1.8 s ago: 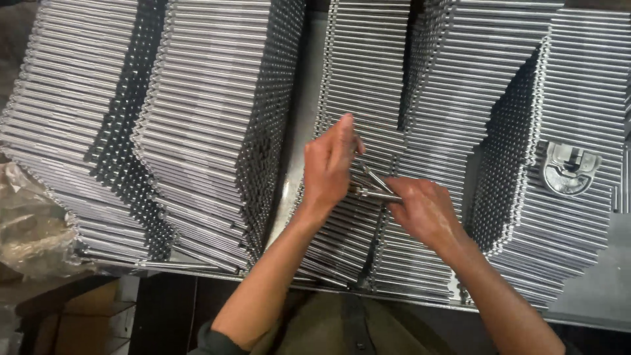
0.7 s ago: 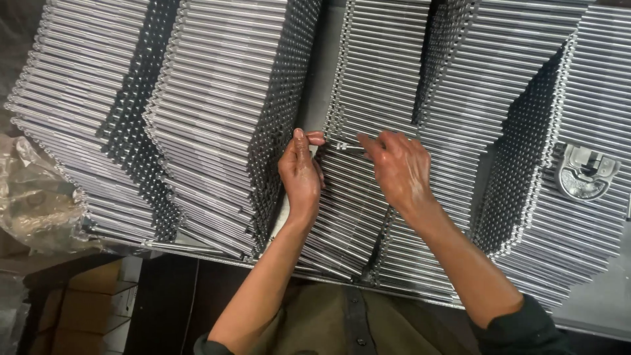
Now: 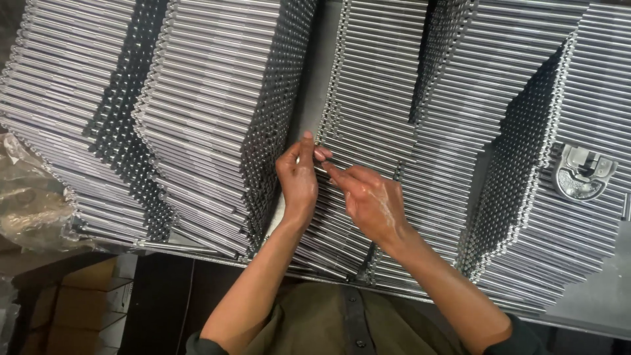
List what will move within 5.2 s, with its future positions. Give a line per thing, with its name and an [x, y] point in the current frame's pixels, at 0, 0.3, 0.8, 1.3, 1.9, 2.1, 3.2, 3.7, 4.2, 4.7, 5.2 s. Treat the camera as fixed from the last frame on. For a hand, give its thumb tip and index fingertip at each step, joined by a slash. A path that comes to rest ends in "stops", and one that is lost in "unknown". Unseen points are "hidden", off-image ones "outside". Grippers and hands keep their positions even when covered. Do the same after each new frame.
small steel ring gauge: [299, 161] [302, 144] [321, 126] [308, 132] [311, 126] [316, 123] [307, 132] [303, 145] [313, 153] [309, 176] [315, 192]
bunch of steel rods: hidden hidden hidden hidden hidden hidden hidden [427, 121] [460, 171] [467, 191] [361, 218]
left hand: [307, 133]/[325, 160] [322, 128]/[317, 122] [336, 126]/[326, 87] [330, 125]/[312, 97] [333, 121]/[317, 90] [334, 121]/[324, 89] [332, 122]/[334, 115] [325, 135]/[329, 128] [334, 143]/[336, 137] [303, 150]/[322, 170] [318, 158]/[328, 184]
right hand: [349, 186]/[330, 176] [359, 150]/[353, 130] [371, 144]/[414, 110] [369, 86]/[399, 47] [384, 102]/[411, 71] [410, 111]/[440, 83] [418, 129]/[421, 92] [421, 121]/[423, 109] [469, 138]/[524, 118] [428, 186]/[436, 180] [347, 241]/[350, 244]

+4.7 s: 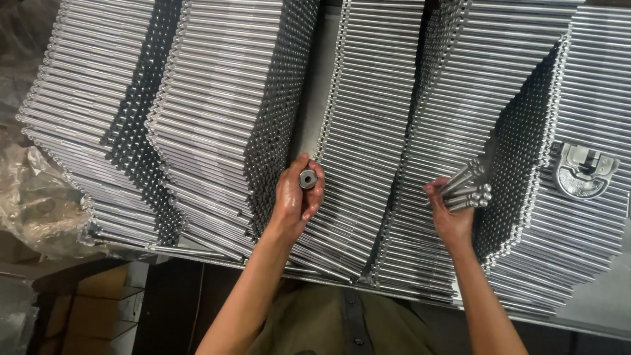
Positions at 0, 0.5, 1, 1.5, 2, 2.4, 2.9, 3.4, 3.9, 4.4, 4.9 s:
small steel ring gauge: [308, 178] [313, 193] hidden hidden hidden hidden hidden hidden hidden hidden [297, 175]
bunch of steel rods: [463, 191] [357, 217] [356, 201] [342, 206] [348, 181] [334, 210] [340, 207] [348, 207] [347, 179] [335, 202] [332, 193]
left hand: [302, 154]/[320, 172] [315, 161]/[327, 186] [303, 154]/[318, 182] [311, 156]/[319, 181] [285, 145]/[309, 161] [294, 155]/[307, 186] [295, 156]/[313, 180] [304, 155]/[318, 184] [287, 152]/[308, 168] [308, 163]/[325, 189] [276, 154]/[306, 166]
right hand: [426, 188]/[433, 181] [343, 240]/[347, 243] [347, 226]/[354, 229] [346, 228]/[348, 221] [361, 203]/[354, 182] [338, 228]/[336, 223] [352, 210]/[344, 199] [343, 226]/[351, 217] [372, 198]/[358, 173] [331, 216]/[323, 215] [352, 210]/[338, 198]

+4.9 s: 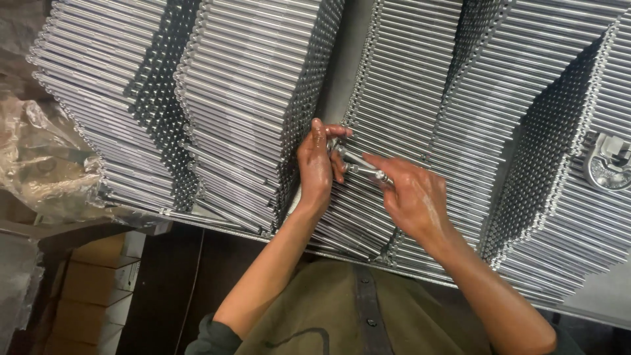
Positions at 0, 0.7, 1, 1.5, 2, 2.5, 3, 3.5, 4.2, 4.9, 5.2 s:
small steel ring gauge: [331, 145] [332, 144] [338, 152] [335, 153] [332, 155] [329, 156] [345, 143] [346, 140] [330, 131] [337, 129] [342, 143]
bunch of steel rods: [365, 167] [365, 171] [367, 182] [372, 174] [381, 175] [355, 167] hidden hidden hidden hidden hidden
left hand: [312, 121]/[341, 137] [343, 118]/[357, 142] [351, 121]/[363, 156] [343, 120]/[358, 148] [337, 121]/[353, 149] [345, 129]/[357, 157] [358, 145]/[347, 108] [357, 141]/[348, 104] [351, 120]/[350, 102] [361, 115]/[360, 108] [367, 130]/[366, 126]
right hand: [385, 186]/[371, 172] [380, 180]/[369, 167] [376, 193]/[358, 172] [383, 178]/[376, 166] [383, 188]/[379, 168] [370, 183]/[353, 172] [400, 163]/[450, 137] [398, 159]/[433, 134] [460, 133]/[520, 105] [428, 125]/[448, 90] [441, 131]/[447, 111]

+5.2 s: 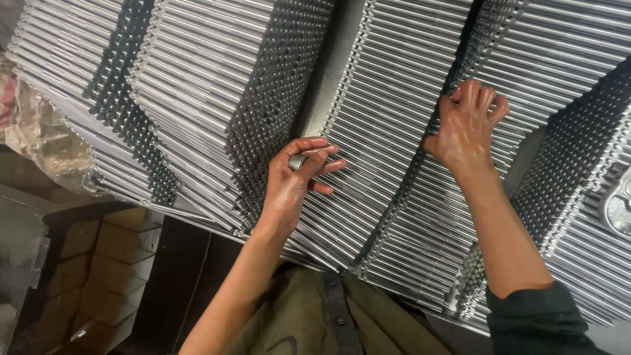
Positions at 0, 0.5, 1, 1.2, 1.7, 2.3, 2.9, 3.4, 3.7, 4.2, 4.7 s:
small steel ring gauge: [297, 162] [269, 192] [271, 195] [283, 193] hidden hidden hidden hidden hidden hidden hidden
bunch of steel rods: hidden [511, 123] [497, 186] [489, 176] [346, 229] [332, 230] [331, 218] [316, 252] [312, 244] [307, 259] [307, 256]
left hand: [323, 150]/[327, 143] [294, 178]/[301, 174] [268, 162]/[284, 192] [276, 159]/[304, 190] [307, 167]/[308, 201] [299, 156]/[306, 186] [266, 169]/[284, 201] [285, 178]/[296, 209] [277, 188]/[290, 220] [272, 197]/[280, 233] [270, 202]/[279, 236]
right hand: [438, 142]/[446, 121] [469, 118]/[510, 97] [495, 170]/[496, 161] [453, 180]/[469, 174] [331, 252]/[336, 242] [328, 249]/[328, 253] [347, 243]/[344, 222] [299, 264]/[304, 275] [307, 261]/[308, 261] [287, 273]/[292, 284] [290, 269]/[289, 274]

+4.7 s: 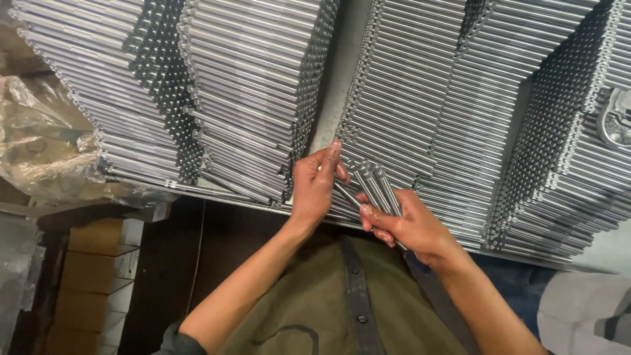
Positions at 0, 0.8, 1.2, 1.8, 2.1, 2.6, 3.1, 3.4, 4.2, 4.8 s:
small steel ring gauge: hidden hidden hidden hidden [288, 177] [301, 186] [283, 183] [284, 183] [282, 179] [276, 182]
bunch of steel rods: [377, 193] [428, 125] [365, 195] [368, 192] [344, 218] [335, 209] [340, 217] [333, 209] [322, 207] [311, 201]
left hand: [340, 141]/[349, 176] [294, 141]/[324, 163] [306, 132]/[333, 153] [285, 137]/[313, 166] [298, 146]/[316, 173] [310, 157]/[327, 188] [295, 154]/[312, 178] [297, 151]/[316, 182] [293, 151]/[309, 171] [288, 154]/[304, 182]
right hand: [361, 210]/[360, 216] [402, 131]/[395, 132] [374, 210]/[364, 210] [401, 209]/[380, 183] [373, 228]/[347, 204] [354, 220]/[334, 211] [353, 223]/[341, 215] [344, 220]/[333, 212] [338, 212]/[326, 200] [331, 215]/[317, 205]

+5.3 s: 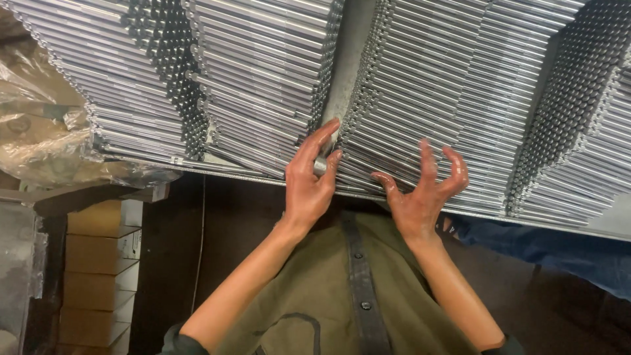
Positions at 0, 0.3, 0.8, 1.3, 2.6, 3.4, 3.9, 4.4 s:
small steel ring gauge: [320, 166] [343, 159] [362, 114] [364, 104] hidden [408, 96] [414, 104] [414, 104]
left hand: [339, 153]/[338, 123] [352, 156]/[350, 115] [373, 110]/[362, 66] [379, 103]/[367, 59] [427, 109]/[435, 82] [428, 126]/[439, 102] [493, 175]/[509, 158] outside
right hand: [382, 166]/[418, 143] [373, 165]/[464, 135] [435, 127]/[488, 105] [432, 126]/[479, 94] [425, 242]/[421, 229] [405, 252]/[405, 237] unknown

